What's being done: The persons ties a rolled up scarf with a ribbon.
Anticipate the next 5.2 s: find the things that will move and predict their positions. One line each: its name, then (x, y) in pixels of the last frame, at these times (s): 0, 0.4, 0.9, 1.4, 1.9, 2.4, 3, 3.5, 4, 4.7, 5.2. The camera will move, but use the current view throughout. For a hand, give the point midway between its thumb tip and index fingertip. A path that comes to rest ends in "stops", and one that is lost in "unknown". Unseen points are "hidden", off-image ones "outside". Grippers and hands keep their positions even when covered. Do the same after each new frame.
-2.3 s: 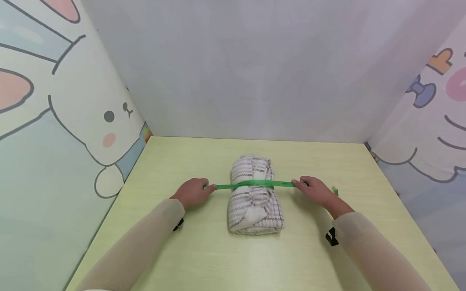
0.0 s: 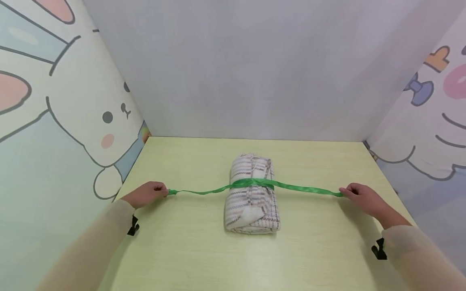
left hand: (163, 197) (162, 199) (168, 197) (177, 187) (171, 190) (177, 191) (213, 198) (224, 198) (219, 190) (215, 182) (223, 176)
right hand: (348, 195) (341, 202) (336, 198) (324, 185) (307, 188) (298, 193) (287, 200) (276, 198) (278, 191) (281, 179) (285, 175)

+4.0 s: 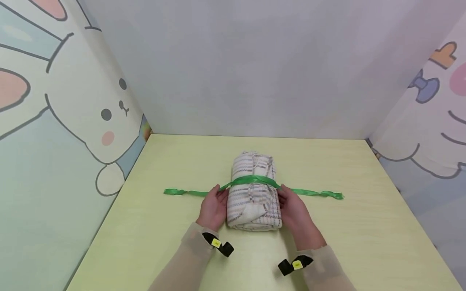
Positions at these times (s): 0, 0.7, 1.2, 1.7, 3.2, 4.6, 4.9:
green ribbon: (254, 179) (254, 179) (253, 179) (253, 179) (255, 179) (253, 167) (252, 171)
left hand: (220, 187) (217, 180) (225, 174) (222, 174) (247, 163) (257, 170) (251, 167)
right hand: (280, 189) (283, 177) (287, 173) (292, 171) (269, 168) (255, 169) (255, 171)

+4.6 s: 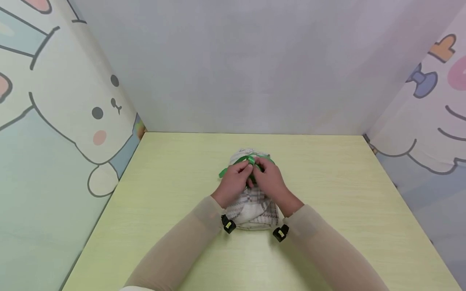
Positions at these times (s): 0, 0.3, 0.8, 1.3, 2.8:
left hand: (255, 168) (248, 165) (247, 168) (249, 172) (244, 169)

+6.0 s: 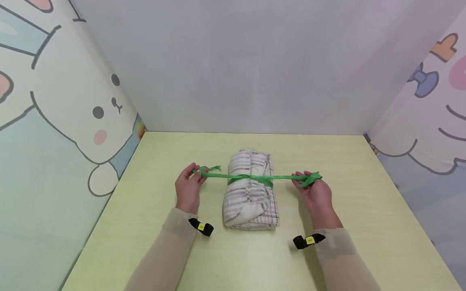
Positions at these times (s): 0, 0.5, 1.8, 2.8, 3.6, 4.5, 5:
left hand: (197, 168) (182, 172) (234, 179) (208, 190) (237, 185) (229, 180) (219, 175)
right hand: (311, 173) (332, 172) (269, 180) (272, 181) (271, 181) (277, 181) (280, 183)

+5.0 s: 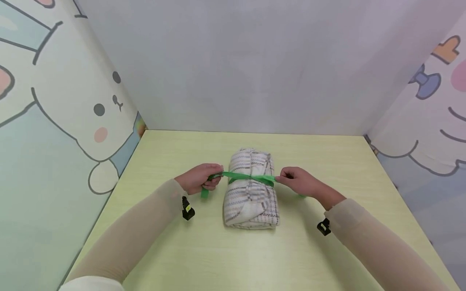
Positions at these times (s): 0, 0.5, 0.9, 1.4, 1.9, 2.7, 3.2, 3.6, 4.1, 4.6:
left hand: (221, 174) (235, 188) (232, 183) (220, 183) (209, 177) (185, 172) (185, 195) (215, 185) (235, 187) (230, 184)

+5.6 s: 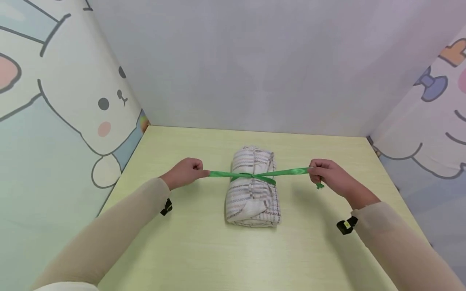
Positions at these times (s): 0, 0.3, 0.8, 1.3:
left hand: (202, 176) (194, 183) (188, 180) (185, 177)
right hand: (315, 174) (320, 184) (324, 181) (328, 185)

